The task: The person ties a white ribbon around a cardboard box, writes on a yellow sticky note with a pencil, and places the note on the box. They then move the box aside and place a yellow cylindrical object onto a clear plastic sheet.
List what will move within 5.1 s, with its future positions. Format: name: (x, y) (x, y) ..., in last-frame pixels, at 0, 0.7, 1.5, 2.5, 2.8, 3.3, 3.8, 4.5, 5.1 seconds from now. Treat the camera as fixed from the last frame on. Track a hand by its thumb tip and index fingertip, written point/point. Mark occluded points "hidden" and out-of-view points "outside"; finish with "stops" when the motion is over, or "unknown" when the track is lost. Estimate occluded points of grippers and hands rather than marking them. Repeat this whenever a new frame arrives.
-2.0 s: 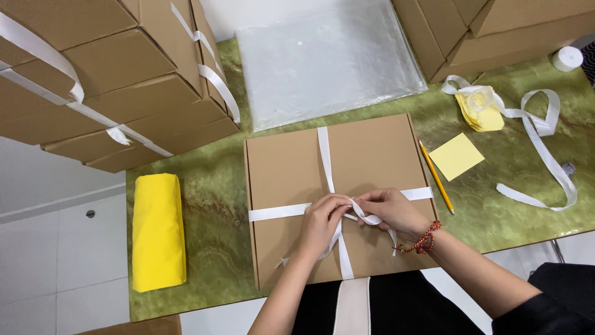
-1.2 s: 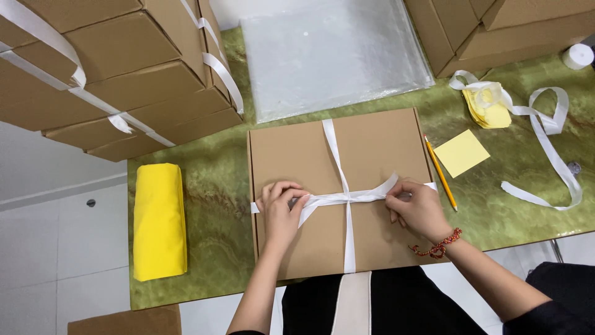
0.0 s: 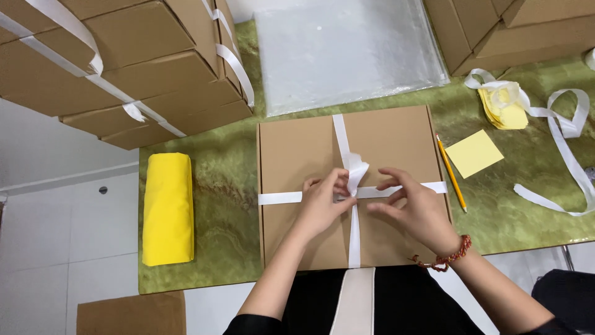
left hand: (355, 202)/(350, 178) (362, 190)/(351, 178) (358, 189)/(356, 185) (364, 206)/(352, 184) (359, 210)/(363, 194) (352, 234)/(350, 179) (323, 218)/(336, 219) (307, 194)/(313, 187) (347, 204)/(344, 197)
right hand: (371, 208)/(382, 173) (371, 167)/(369, 150) (368, 174)/(367, 177) (374, 175)/(371, 180) (383, 174)/(378, 169) (357, 186)/(364, 155) (384, 209)/(391, 179) (376, 213)/(372, 198) (369, 188)/(365, 177)

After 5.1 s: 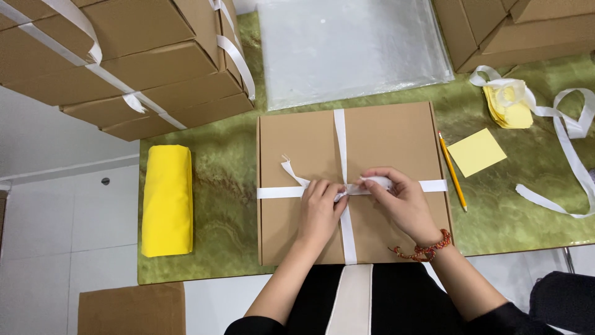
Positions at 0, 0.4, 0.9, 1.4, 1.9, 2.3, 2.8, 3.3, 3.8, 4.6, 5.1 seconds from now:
left hand: (345, 199)/(342, 192) (346, 193)/(343, 186) (347, 191)/(349, 187) (352, 196)/(348, 192) (349, 192)/(345, 190) (351, 190)/(347, 188) (350, 192)/(345, 179) (336, 184)/(338, 169) (319, 198)/(323, 193) (320, 246)/(312, 224) (326, 211)/(327, 191)
right hand: (366, 183)/(362, 172) (360, 193)/(356, 160) (367, 196)/(365, 189) (371, 192)/(364, 179) (357, 205)/(355, 218) (354, 209)/(359, 216) (350, 210)/(360, 205) (348, 196)/(346, 188) (343, 196)/(342, 191) (344, 186)/(349, 187) (366, 207)/(366, 205)

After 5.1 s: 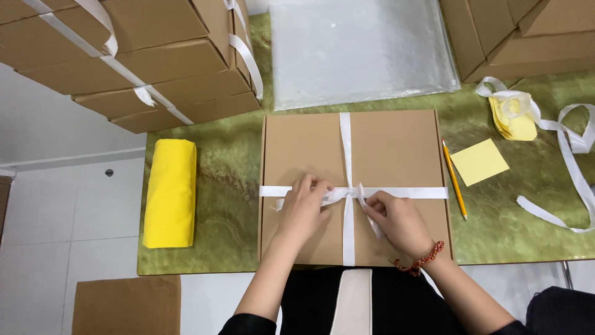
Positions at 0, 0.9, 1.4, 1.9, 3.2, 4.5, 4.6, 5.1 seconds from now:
white ribbon tied in a bow: (350, 193) (338, 194) (348, 193) stops
left hand: (326, 211)/(329, 191) (311, 179)/(308, 164) (352, 201)/(353, 183) (347, 194)/(349, 186) (357, 213)/(355, 206) (360, 209)/(365, 202) (357, 211)/(364, 206) (334, 207)/(332, 187)
right hand: (366, 209)/(366, 207) (364, 193)/(361, 187) (370, 186)/(371, 180) (358, 170)/(345, 157) (354, 185)/(357, 184) (373, 183)/(369, 178) (375, 178)/(370, 176) (389, 188)/(379, 179)

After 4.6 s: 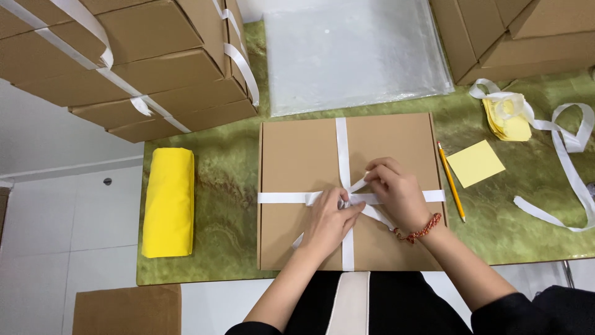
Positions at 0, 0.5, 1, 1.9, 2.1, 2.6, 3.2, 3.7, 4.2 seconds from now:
left hand: (356, 214)/(363, 209) (333, 211)/(331, 191) (310, 207)/(314, 187) (348, 197)/(344, 190) (349, 198)/(346, 191) (349, 198)/(345, 194) (347, 199)/(343, 194) (315, 209)/(325, 188) (309, 203)/(317, 174)
right hand: (373, 181)/(368, 180) (388, 191)/(377, 182) (376, 184)/(369, 176) (371, 186)/(367, 177) (364, 182)/(366, 180) (376, 188)/(376, 183) (375, 183)/(376, 178) (365, 200)/(357, 178) (373, 190)/(371, 177)

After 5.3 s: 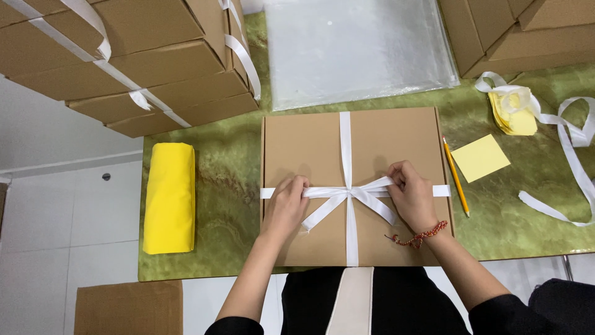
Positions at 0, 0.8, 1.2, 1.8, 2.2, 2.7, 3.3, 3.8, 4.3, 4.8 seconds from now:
yellow pencil: (456, 177) (456, 177) (456, 177) (456, 177) (456, 177) (456, 177) (456, 177) (460, 164) (505, 149) (516, 108)
yellow square sticky note: (481, 158) (481, 158) (481, 158) (481, 158) (481, 158) (481, 158) (481, 158) (481, 158) (473, 161) (458, 108)
left hand: (305, 195)/(307, 188) (349, 198)/(349, 189) (350, 195)/(348, 194) (346, 198)/(349, 200) (346, 193)/(349, 197) (346, 193)/(349, 195) (336, 156)/(347, 143) (410, 163)/(423, 164) (405, 165)/(416, 166) (431, 144)/(413, 101)
right hand: (389, 184)/(389, 175) (382, 211)/(375, 202) (365, 236)/(354, 220) (365, 197)/(364, 191) (356, 193)/(360, 191) (355, 188)/(357, 187) (470, 165)/(476, 154) (464, 174)/(465, 172) (470, 161)/(500, 157) (500, 106)/(504, 96)

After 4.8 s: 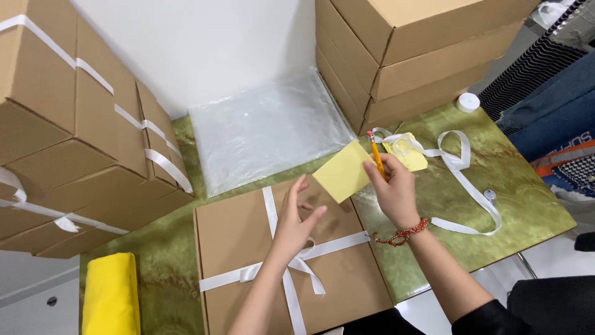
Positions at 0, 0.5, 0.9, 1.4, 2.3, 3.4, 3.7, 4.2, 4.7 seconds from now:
yellow pencil: (379, 166) (377, 176) (371, 163) (333, 172) (331, 171) (334, 169) stops
yellow square sticky note: (345, 171) (324, 195) (322, 193) (315, 198) stops
left hand: (324, 209)/(303, 177) (309, 196)/(309, 189) (308, 200)/(295, 174) (311, 207)/(287, 176) stops
right hand: (370, 165)/(371, 157) (365, 169)/(356, 173) (365, 155)/(357, 155) (302, 174)/(304, 177) (298, 182)/(308, 188) (306, 181)/(311, 187) stops

